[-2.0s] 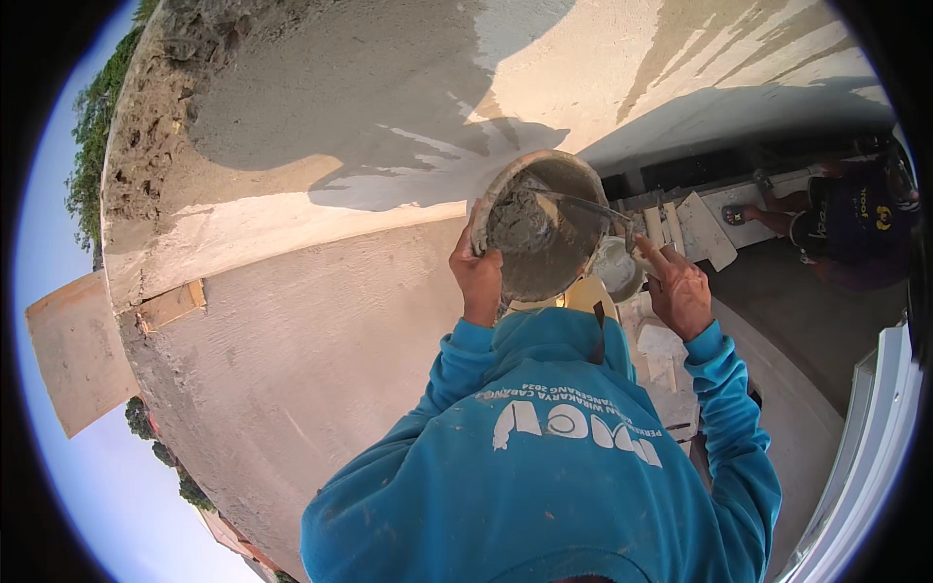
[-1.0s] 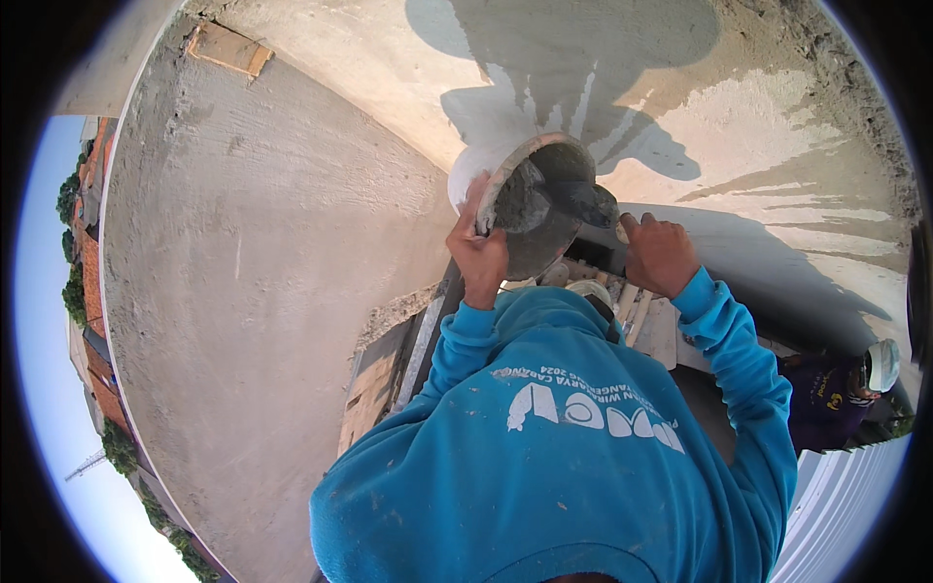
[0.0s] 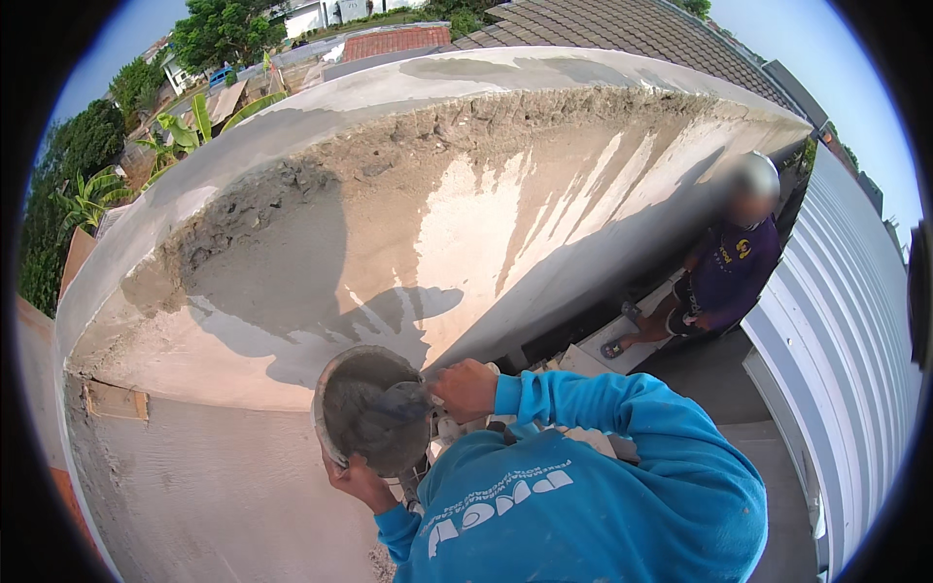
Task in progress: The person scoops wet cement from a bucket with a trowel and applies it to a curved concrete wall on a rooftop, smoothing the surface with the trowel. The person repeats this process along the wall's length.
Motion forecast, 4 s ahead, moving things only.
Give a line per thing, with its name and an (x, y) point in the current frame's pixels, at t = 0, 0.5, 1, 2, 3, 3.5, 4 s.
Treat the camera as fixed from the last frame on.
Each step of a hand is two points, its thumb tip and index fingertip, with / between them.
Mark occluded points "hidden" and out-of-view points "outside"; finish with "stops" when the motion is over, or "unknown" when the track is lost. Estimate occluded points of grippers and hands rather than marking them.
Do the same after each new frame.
white cement bucket: (372, 411) (371, 419) (344, 458) (337, 470) (336, 424) (341, 421) (346, 418)
wooden-handled trowel: (408, 399) (409, 407) (390, 428) (354, 408) (361, 386) (320, 356) (310, 295)
left hand: (358, 459)/(324, 431) (366, 447)/(328, 424) (361, 466)/(323, 458) (360, 496)/(316, 486) (338, 461)/(302, 452) unknown
right hand: (452, 409)/(442, 394) (445, 407)/(433, 393) (424, 409)/(405, 403) (382, 384)/(366, 380) (422, 360)/(400, 346) (372, 304)/(358, 270) (355, 279)/(332, 249)

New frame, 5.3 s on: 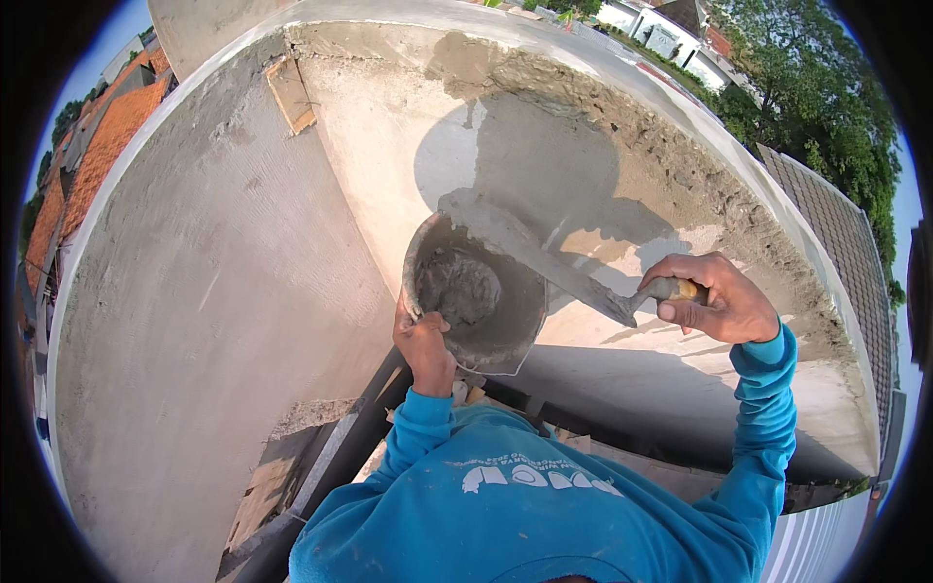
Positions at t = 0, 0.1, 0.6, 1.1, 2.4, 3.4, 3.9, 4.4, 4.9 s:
white cement bucket: (474, 289) (480, 283) (496, 292) (504, 293) (514, 302) (535, 308) (542, 311) (535, 303) (504, 305)
wooden-handled trowel: (583, 284) (629, 214) (610, 179) (687, 231) (523, 338) (756, 233) (728, 224) (662, 233) (607, 189)
left hand: (440, 316)/(418, 273) (446, 316)/(425, 273) (458, 323)/(441, 280) (466, 321)/(451, 279) (474, 337)/(470, 273) (493, 328)/(482, 281) (498, 331)/(490, 286) (493, 324)/(481, 276) (468, 332)/(451, 287)
right hand: (660, 307)/(649, 280) (698, 255)/(683, 246) (661, 226)/(666, 206) (741, 300)/(751, 268) (569, 366)/(566, 348) (785, 283)/(770, 271) (765, 276)/(765, 265) (737, 288)/(742, 255) (661, 227)/(657, 213)

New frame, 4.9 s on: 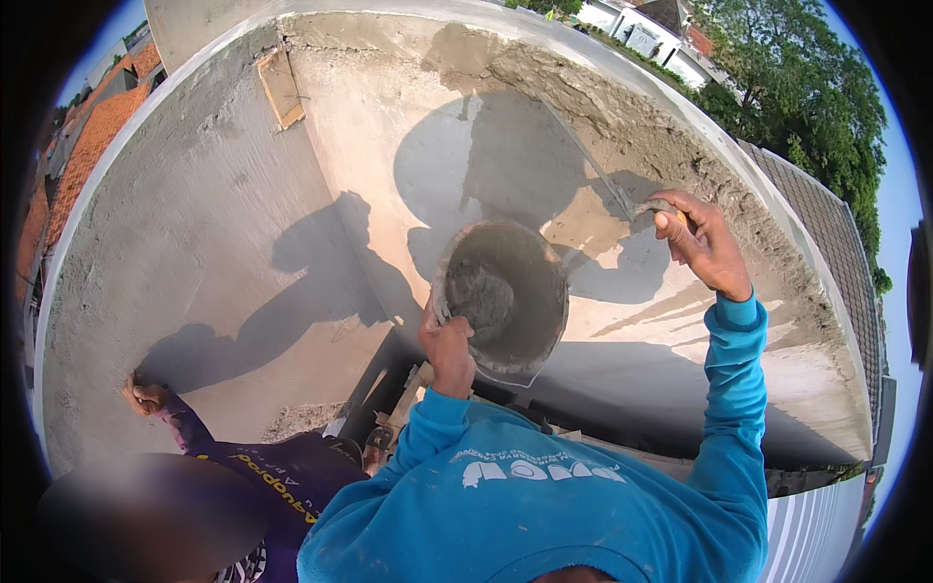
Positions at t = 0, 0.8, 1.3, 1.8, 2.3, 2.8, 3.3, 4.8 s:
white cement bucket: (500, 297) (507, 297) (485, 305) (483, 298) (503, 303) (520, 307) (562, 312) (587, 310)
wooden-handled trowel: (605, 178) (678, 193) (552, 131) (604, 123) (595, 246) (604, 304) (549, 348) (733, 232)
left hand: (464, 325)/(446, 281) (468, 318)/(452, 276) (453, 327)/(431, 287) (445, 324)/(430, 285) (464, 316)/(452, 274) (483, 323)/(472, 274) (521, 337)/(528, 276) (542, 322)/(541, 277)
right hand: (659, 213)/(652, 201) (734, 246)/(740, 222) (595, 152)/(593, 138) (657, 170)/(665, 151) (707, 254)/(699, 231) (669, 341)/(672, 316) (576, 382)/(582, 371) (768, 277)/(771, 259)

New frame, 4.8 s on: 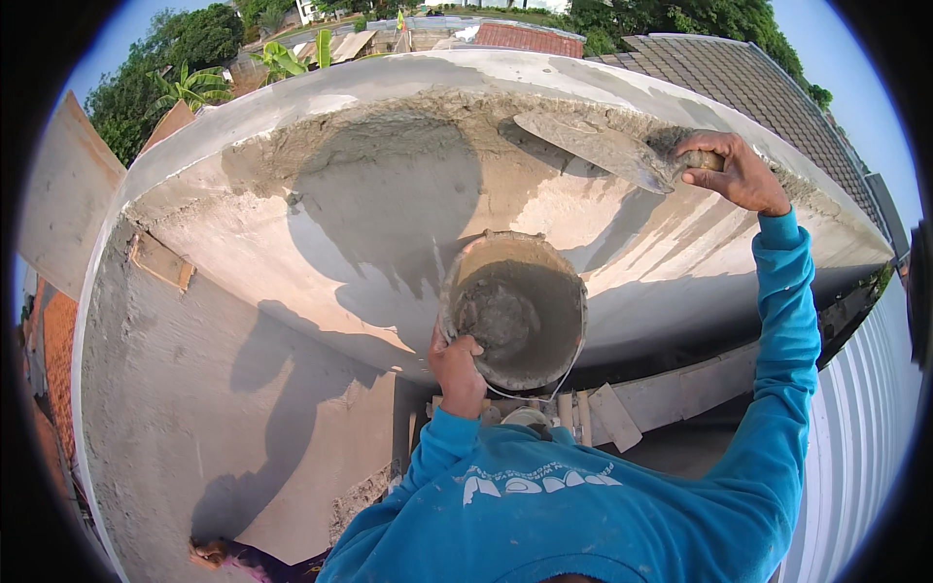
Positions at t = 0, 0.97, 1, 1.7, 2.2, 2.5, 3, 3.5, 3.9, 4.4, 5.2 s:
white cement bucket: (513, 309) (515, 321) (516, 330) (511, 318) (481, 330) (488, 320) (510, 319) (530, 327) (568, 345) (566, 330) (573, 325)
wooden-handled trowel: (620, 154) (622, 276) (612, 288) (541, 340) (646, 155) (557, 185) (661, 223) (718, 214) (613, 315) (596, 321) (583, 365)
left hand: (474, 345)/(454, 301) (479, 357)/(458, 311) (482, 356)/(461, 309) (469, 363)/(446, 311) (450, 369)/(423, 324) (453, 361)/(427, 313) (467, 356)/(448, 308) (491, 354)/(476, 306) (530, 361)/(531, 306) (522, 349)/(529, 294) (521, 346)/(522, 293)
right hand: (683, 181)/(678, 158) (694, 294)/(688, 274) (685, 303)/(679, 283) (601, 374)/(601, 352) (699, 191)/(694, 198) (632, 207)/(635, 194) (743, 254)/(746, 223) (778, 263)/(775, 245) (652, 357)/(646, 336) (613, 372)/(614, 348) (617, 411)/(625, 393)

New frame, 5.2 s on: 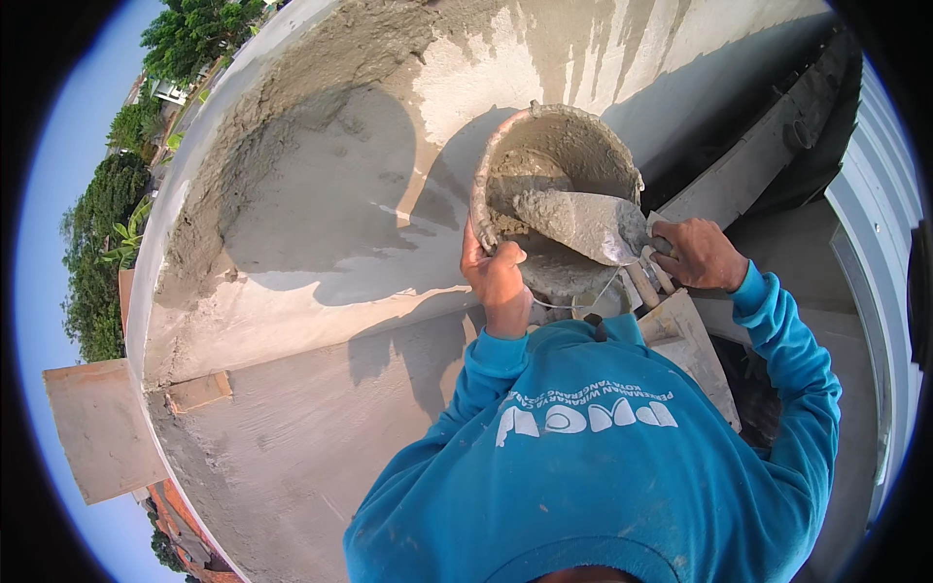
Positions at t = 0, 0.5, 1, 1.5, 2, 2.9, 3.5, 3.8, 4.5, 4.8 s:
white cement bucket: (557, 197) (526, 218) (525, 209) (534, 216) (545, 182) (521, 196) (450, 297) (426, 324) (416, 312) (441, 284)
wooden-handled trowel: (598, 227) (634, 207) (598, 37) (503, 37) outside (619, 6) (520, 94) (440, 71) (560, 88) (708, 174)
left hand: (514, 249)/(485, 196) (493, 261)/(458, 221) (494, 254)/(462, 214) (498, 262)/(468, 217) (504, 230)/(475, 188) (486, 254)/(455, 210) (428, 351)/(405, 324) (416, 379)/(411, 370) (404, 356)/(397, 335) (404, 336)/(387, 306)
right hand: (658, 261)/(658, 236) (735, 191)/(723, 168) (692, 58)/(698, 51) (577, 31)/(577, 17) outside (696, 85)/(686, 72) (473, 145)/(468, 148) (348, 128)/(358, 126) (518, 174)/(484, 148) (574, 129)/(588, 123)

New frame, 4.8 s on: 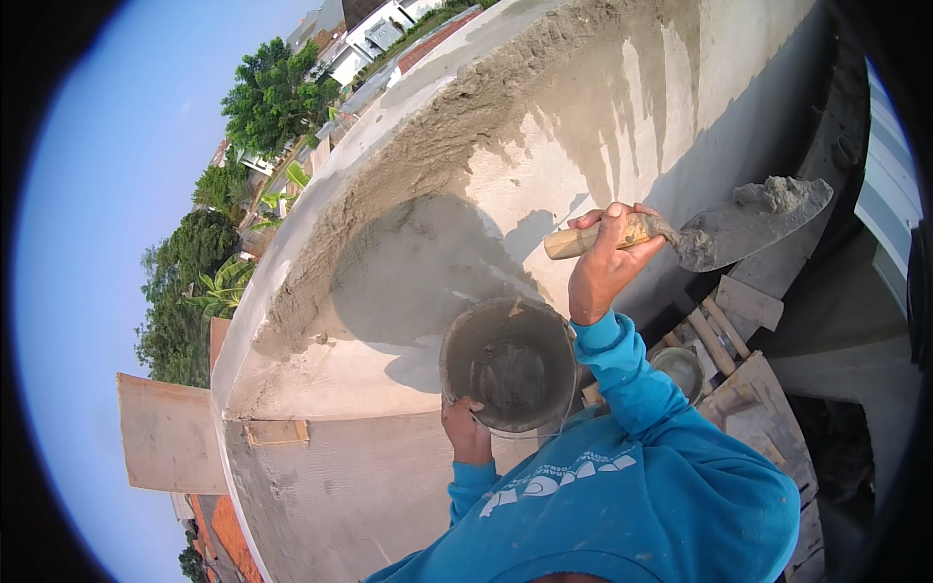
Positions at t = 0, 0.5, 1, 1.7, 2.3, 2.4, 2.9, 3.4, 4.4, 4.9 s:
white cement bucket: (509, 364) (552, 325) (589, 285) (628, 283) (613, 280) (603, 288) (546, 343) (523, 369) (527, 363) (526, 372)
wooden-handled trowel: (714, 233) (598, 294) (613, 315) (631, 324) (635, 313) (647, 293) (707, 196) (533, 172) (587, 131) (527, 136)
left hand: (473, 409)/(459, 382) (514, 363)/(498, 325) (552, 327)/(539, 276) (574, 317)/(576, 266) (569, 307)/(559, 264) (561, 314)/(552, 273) (512, 368)/(496, 332) (493, 393)/(476, 361) stops
right hand: (587, 221)/(604, 211) (634, 372)/(632, 347) (640, 368)/(644, 342) (653, 357)/(646, 363) (663, 365)/(643, 368) (676, 349)/(650, 344) (607, 199)/(632, 187) (474, 218)/(491, 203) (536, 183)/(560, 167) (458, 183)/(481, 164)

